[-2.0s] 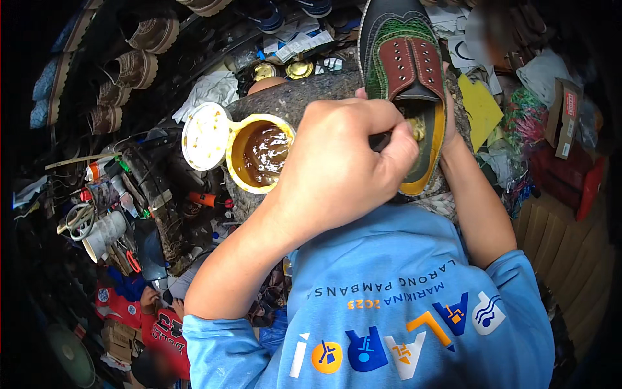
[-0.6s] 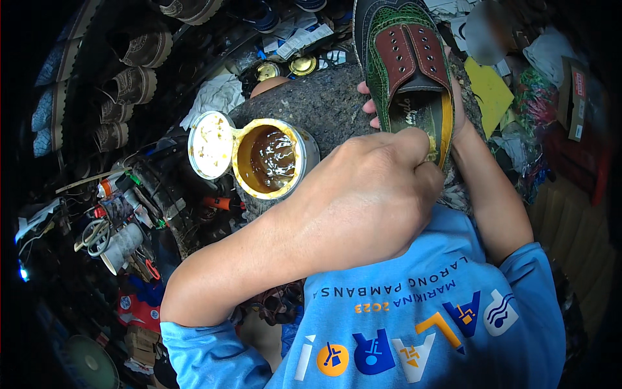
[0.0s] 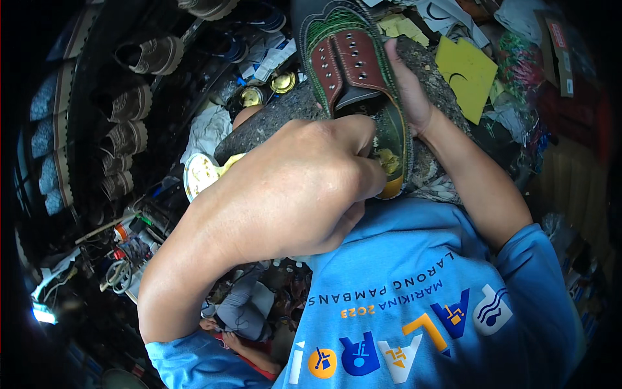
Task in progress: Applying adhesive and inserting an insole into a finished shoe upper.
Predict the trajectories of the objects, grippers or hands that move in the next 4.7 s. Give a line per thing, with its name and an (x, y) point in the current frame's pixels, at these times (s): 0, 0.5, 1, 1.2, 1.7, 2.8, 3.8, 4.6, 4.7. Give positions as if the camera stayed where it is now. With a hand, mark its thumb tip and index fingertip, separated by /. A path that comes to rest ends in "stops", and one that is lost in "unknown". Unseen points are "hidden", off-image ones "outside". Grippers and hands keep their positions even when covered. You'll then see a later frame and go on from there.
green, brown and black brogue shoe: (354, 83) (345, 85) (353, 73) (357, 75) (356, 77) (355, 79) (352, 75) (396, 70) (431, 49)
yellow glue brush: (383, 160) (337, 127) (362, 130) (367, 139) (361, 166) (357, 117) hidden (241, 281) (271, 266)
left hand: (337, 200)/(369, 188) (336, 164)/(320, 158) (367, 183)/(382, 163) (369, 194)/(385, 178) (345, 226)/(369, 201) (360, 130)/(357, 131) (346, 181)/(364, 158) (248, 306)/(249, 305) (278, 283)/(275, 282)
right hand: (393, 36)/(330, 52) (386, 38)/(324, 53) (393, 35)/(328, 55) (395, 38)/(330, 59) (400, 35)/(328, 59) (400, 36)/(330, 53) (395, 31)/(330, 51) (414, 41)/(375, 76) (420, 64)/(407, 77)

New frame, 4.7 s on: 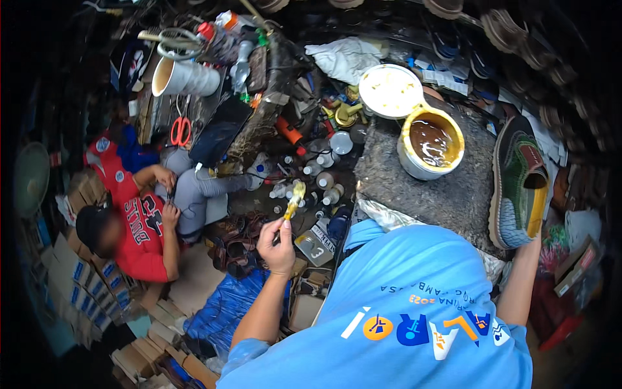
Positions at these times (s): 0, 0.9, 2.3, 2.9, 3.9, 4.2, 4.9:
glue can with white lid: (431, 143) (431, 143) (405, 145) (419, 145) (322, 170) (345, 183) (342, 171)
left hand: (286, 223)/(282, 220) (269, 183)/(266, 191) (335, 97)/(333, 95) (396, 180)/(408, 161) (321, 171)/(311, 165) (349, 185)/(318, 176) (318, 184)/(323, 150)
right hand: (506, 181)/(491, 180) (516, 247)/(535, 241) (503, 100)/(516, 89) (427, 150)/(421, 135) (469, 160)/(465, 158) (541, 211)/(537, 212) (526, 209)/(526, 204)

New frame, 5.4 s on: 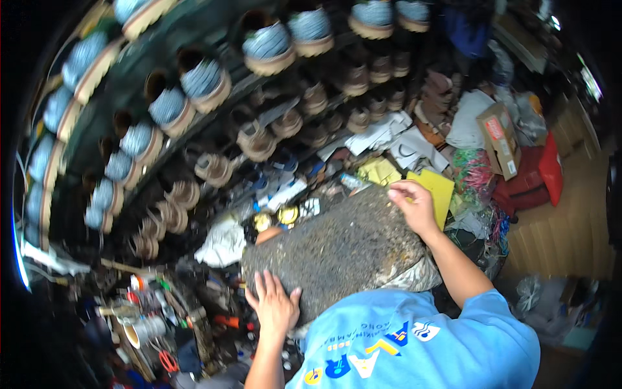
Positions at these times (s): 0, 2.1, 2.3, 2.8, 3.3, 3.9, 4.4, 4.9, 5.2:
green, brown and black brogue shoe: hidden (424, 54) (404, 144) (306, 255) (306, 255) (306, 255) (318, 263) (329, 230) (333, 227)
black insole: hidden (459, 60) (450, 168) (367, 266) (332, 246) (323, 271) (271, 300) stops
left hand: (297, 291)/(273, 277) (322, 221)/(318, 170) (299, 276)/(301, 248) (344, 291)/(354, 279) (423, 280)/(393, 220) (305, 277)/(289, 259) (298, 327)/(289, 313) (342, 305)/(345, 298) (342, 300)/(340, 279)
right hand: (389, 194)/(390, 188) (442, 93)/(460, 77) (431, 210)/(459, 193) (381, 300)/(371, 266) (402, 202)/(329, 222) (382, 242)/(303, 225) (339, 260)/(321, 239) (371, 201)/(325, 203) (369, 205)/(323, 213)

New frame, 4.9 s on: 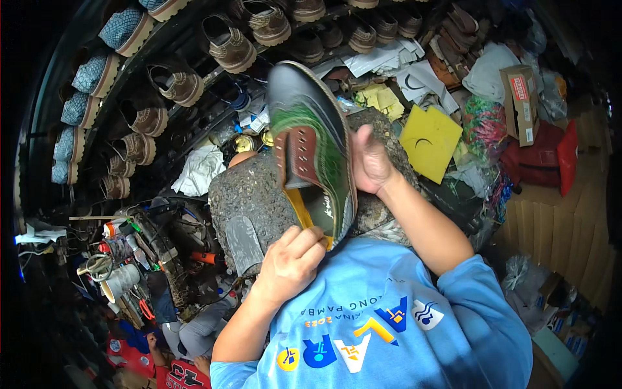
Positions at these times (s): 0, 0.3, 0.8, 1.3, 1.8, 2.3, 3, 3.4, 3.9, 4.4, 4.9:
green, brown and black brogue shoe: (311, 156) (318, 153) (304, 155) (296, 158) (303, 158) (310, 152) (322, 150) (321, 179) (310, 197) (307, 188) (304, 190)
black insole: (244, 243) (244, 243) (244, 243) (244, 243) (244, 243) (244, 243) (244, 243) (244, 240) (207, 255) (186, 247) (372, 177)
left hand: (320, 252)/(324, 245) (320, 246)/(320, 219) (307, 214)/(310, 199) (303, 198)/(300, 200) (306, 205)/(305, 200) (314, 258)/(313, 221) (292, 245)/(289, 220) (256, 256)/(223, 242) (217, 265)/(211, 240) (185, 267)/(180, 224) (409, 293)/(433, 235)
right hand: (371, 125)/(311, 122) (366, 131)/(308, 134) (353, 129)/(289, 134) (333, 138)/(282, 139) (338, 136)/(291, 138) (367, 114)/(299, 123) (376, 101)/(301, 138) (382, 169)/(377, 154) (382, 231)/(396, 215) (391, 202)/(391, 195) (455, 143)/(346, 151)

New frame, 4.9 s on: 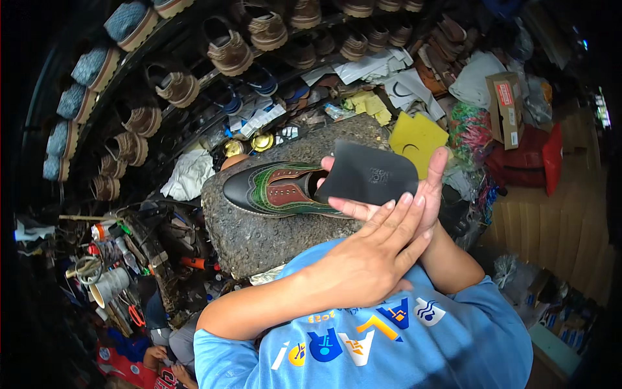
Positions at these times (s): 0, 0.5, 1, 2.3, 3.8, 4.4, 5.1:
green, brown and black brogue shoe: (296, 190) (296, 190) (296, 190) (296, 190) (297, 176) (303, 174) (307, 178)
black insole: (369, 177) (320, 109) (364, 190) (348, 171) (349, 176) (348, 172) (332, 174)
left hand: (406, 289)/(427, 232) (303, 175)/(286, 123) (324, 205)/(334, 191) (308, 178)/(309, 180) (323, 197)/(320, 198) (321, 190)/(322, 185) (317, 201)/(315, 198)
right hand: (446, 145)/(343, 153) (481, 174)/(416, 95) (380, 220)/(388, 196) (355, 185)/(361, 178) (355, 203)/(357, 167) (351, 194)/(354, 160) (355, 192)/(356, 188)

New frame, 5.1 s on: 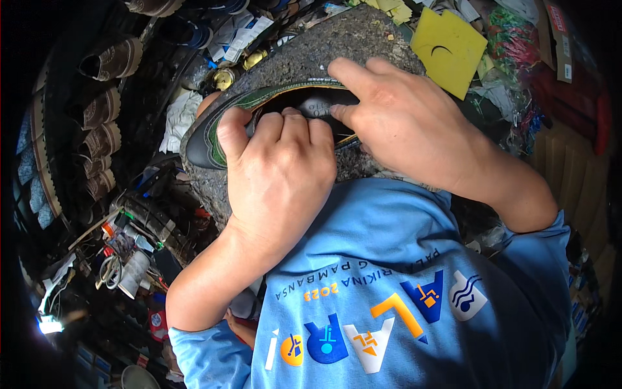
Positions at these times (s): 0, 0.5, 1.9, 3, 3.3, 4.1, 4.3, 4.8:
green, brown and black brogue shoe: (287, 115) (287, 119) (309, 58) (320, 49) (319, 49) (310, 55) stops
black insole: (319, 105) (324, 121) (316, 125) (331, 96) (326, 82) (324, 83) stops
left hand: (306, 146)/(302, 143) (298, 149)/(296, 144) (290, 234)/(291, 199) (361, 200)/(321, 138) (370, 178)/(326, 106) (310, 97)/(312, 80) (298, 130)/(306, 94) (383, 189)/(320, 102)
right hand: (361, 125)/(365, 118) (362, 124)/(350, 110) outside/(287, 11) outside/(293, 10) outside/(289, 16) (335, 1)/(283, 23) (337, 2)/(284, 23) (341, 4)/(284, 22)

